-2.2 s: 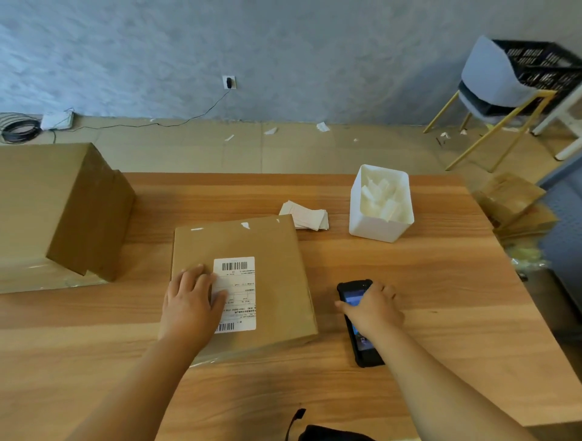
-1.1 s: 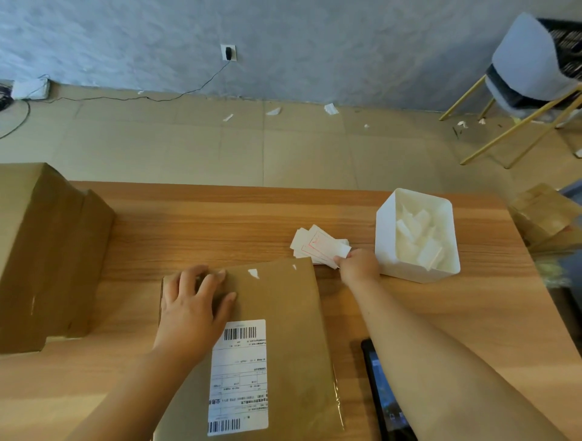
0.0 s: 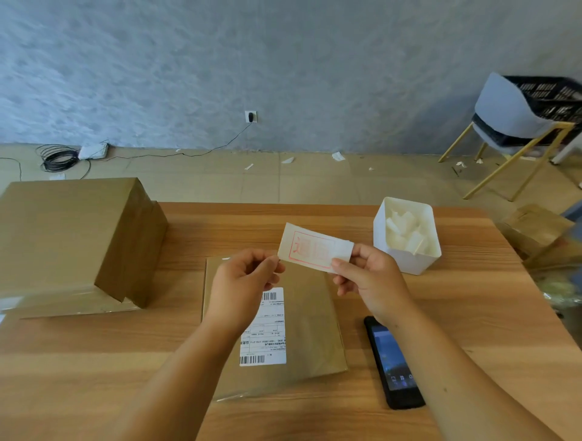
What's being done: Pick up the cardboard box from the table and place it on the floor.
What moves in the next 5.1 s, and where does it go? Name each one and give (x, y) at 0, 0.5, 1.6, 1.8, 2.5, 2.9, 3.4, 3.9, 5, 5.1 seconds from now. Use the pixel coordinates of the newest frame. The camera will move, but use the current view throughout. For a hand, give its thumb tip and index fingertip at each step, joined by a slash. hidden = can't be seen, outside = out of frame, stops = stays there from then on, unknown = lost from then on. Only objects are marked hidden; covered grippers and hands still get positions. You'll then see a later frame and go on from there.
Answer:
white sticker with red print: (315, 248) (301, 263) (295, 266) (295, 263) (292, 264) (294, 272) (303, 280) (314, 286) (260, 293) (259, 294)
left hand: (271, 258)/(282, 263) (277, 270)/(287, 275) (296, 273)/(300, 263) (292, 269)/(299, 259) (291, 270)/(295, 260) (293, 269)/(291, 270) (295, 278)/(297, 281) (304, 284)/(305, 288) (262, 266)/(266, 259) (260, 267)/(262, 257)
right hand: (332, 263)/(329, 250) (308, 265)/(303, 260) (310, 265)/(298, 274) (308, 263)/(295, 272) (303, 261)/(293, 269) (301, 265)/(291, 270) (302, 275)/(291, 275) (311, 281)/(298, 285) (278, 267)/(263, 275) (273, 266)/(260, 272)

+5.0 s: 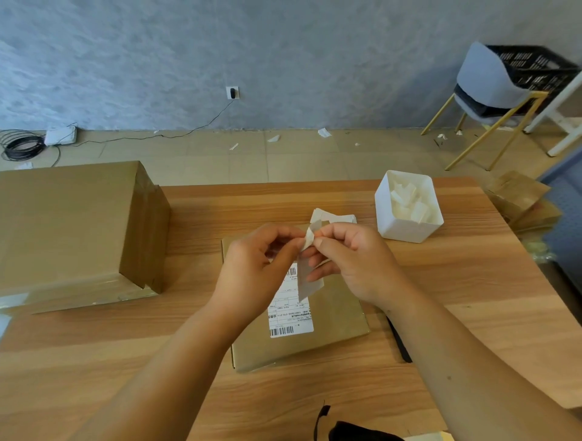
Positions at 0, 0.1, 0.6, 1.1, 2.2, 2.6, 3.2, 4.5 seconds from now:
white sticker with red print: (309, 264) (309, 264) (309, 271) (307, 261) (302, 260) (299, 262) (296, 269) (327, 261)
left hand: (303, 240)/(310, 232) (302, 240)/(305, 231) (296, 253)/(298, 255) (293, 256)/(293, 255) (288, 259)/(291, 258) (283, 255)/(284, 254) (282, 255)/(281, 253) (309, 231)/(317, 237)
right hand: (314, 240)/(303, 248) (309, 239)/(301, 246) (299, 248)/(291, 254) (295, 253)/(287, 260) (296, 257)/(287, 264) (301, 255)/(289, 264) (290, 253)/(282, 259) (324, 235)/(312, 238)

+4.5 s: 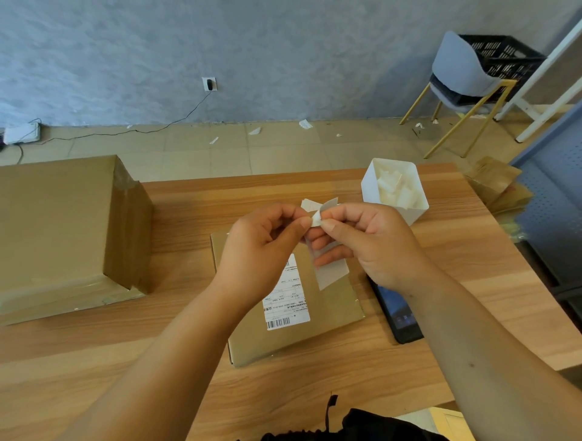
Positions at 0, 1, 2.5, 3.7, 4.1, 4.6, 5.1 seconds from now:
white sticker with red print: (326, 247) (395, 218) (460, 200) (369, 222) (319, 239) (285, 243) (261, 242)
left hand: (307, 219)/(315, 224) (379, 207)/(379, 207) (409, 145)/(413, 146) (360, 227)/(361, 228) (300, 250)/(312, 246) (265, 253)/(269, 251) (234, 253)/(236, 251)
right hand: (321, 222)/(310, 225) (381, 208)/(376, 209) (470, 204)/(464, 204) (370, 239)/(354, 228) (337, 242)/(340, 236) (299, 245)/(305, 240) (280, 238)/(280, 230)

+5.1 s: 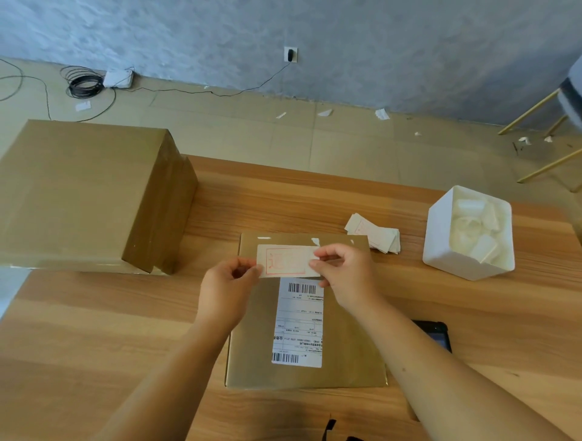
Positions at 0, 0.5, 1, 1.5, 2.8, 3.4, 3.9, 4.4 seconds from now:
flat cardboard box with shipping label: (306, 311) (306, 311) (306, 311) (306, 311) (198, 338) outside outside outside
white sticker with red print: (288, 261) (273, 251) (272, 251) (273, 251) (76, 272) outside outside outside
left hand: (257, 266)/(259, 265) (244, 254)/(249, 245) (253, 255)/(253, 236) (236, 263)/(231, 247) outside outside outside outside
right hand: (311, 261)/(313, 254) (288, 249)/(290, 246) (286, 253)/(286, 232) (348, 259)/(353, 245) (309, 298)/(310, 292) outside outside outside

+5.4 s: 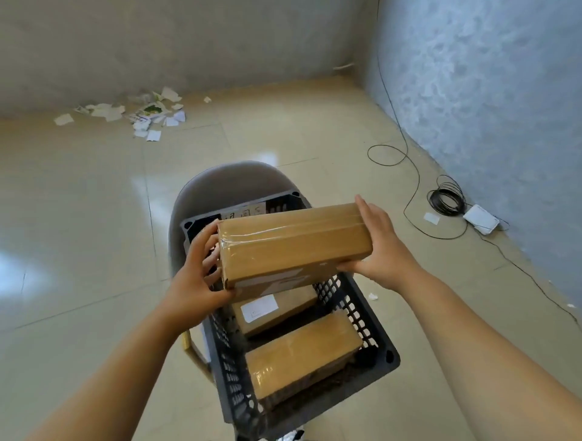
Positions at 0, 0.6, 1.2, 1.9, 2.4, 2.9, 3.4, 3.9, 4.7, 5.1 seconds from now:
flat cardboard box with shipping label: (293, 250) (288, 312) (289, 326) (287, 328) (287, 328) (287, 328) (287, 328) (287, 328) (287, 328) hidden
small cardboard box with label and sticker: (276, 307) (276, 307) (276, 307) (267, 286) (269, 279) (276, 280) (278, 293) (269, 299) (247, 388) hidden
left hand: (250, 293)/(221, 220) (258, 322)/(233, 295) (225, 289)/(218, 273) (198, 256)/(179, 235) (196, 257)/(181, 234) (208, 280)/(189, 260) (210, 320)/(198, 305) (209, 329)/(202, 321) outside unknown
right hand: (336, 265)/(356, 194) (333, 318)/(320, 266) (298, 292)/(301, 283) (251, 284)/(239, 250) (244, 273)/(240, 245) (257, 298)/(255, 269) (258, 300)/(257, 280) (278, 291)/(281, 273) outside unknown

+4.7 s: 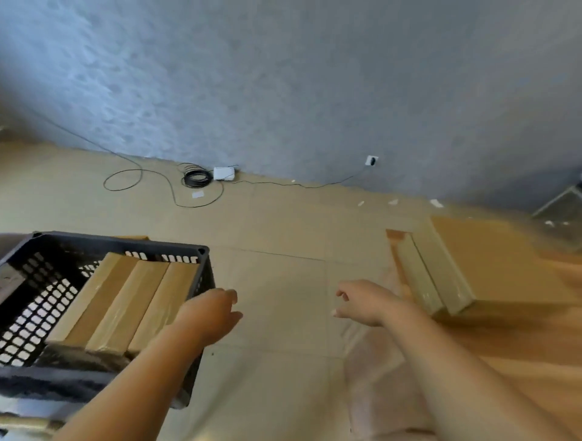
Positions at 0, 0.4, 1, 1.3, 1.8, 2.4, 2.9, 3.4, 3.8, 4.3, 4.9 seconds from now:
cardboard box with shipping label and small white patch: (496, 264) (496, 264) (496, 264) (494, 267) outside outside outside outside outside outside outside
left hand: (244, 305)/(238, 292) (436, 367)/(422, 348) (504, 335)/(467, 302) (491, 331)/(461, 303) outside outside outside outside/(580, 331) outside outside outside
right hand: (330, 311)/(335, 292) (545, 415)/(538, 386) outside (573, 337)/(566, 299) outside outside outside outside outside outside outside

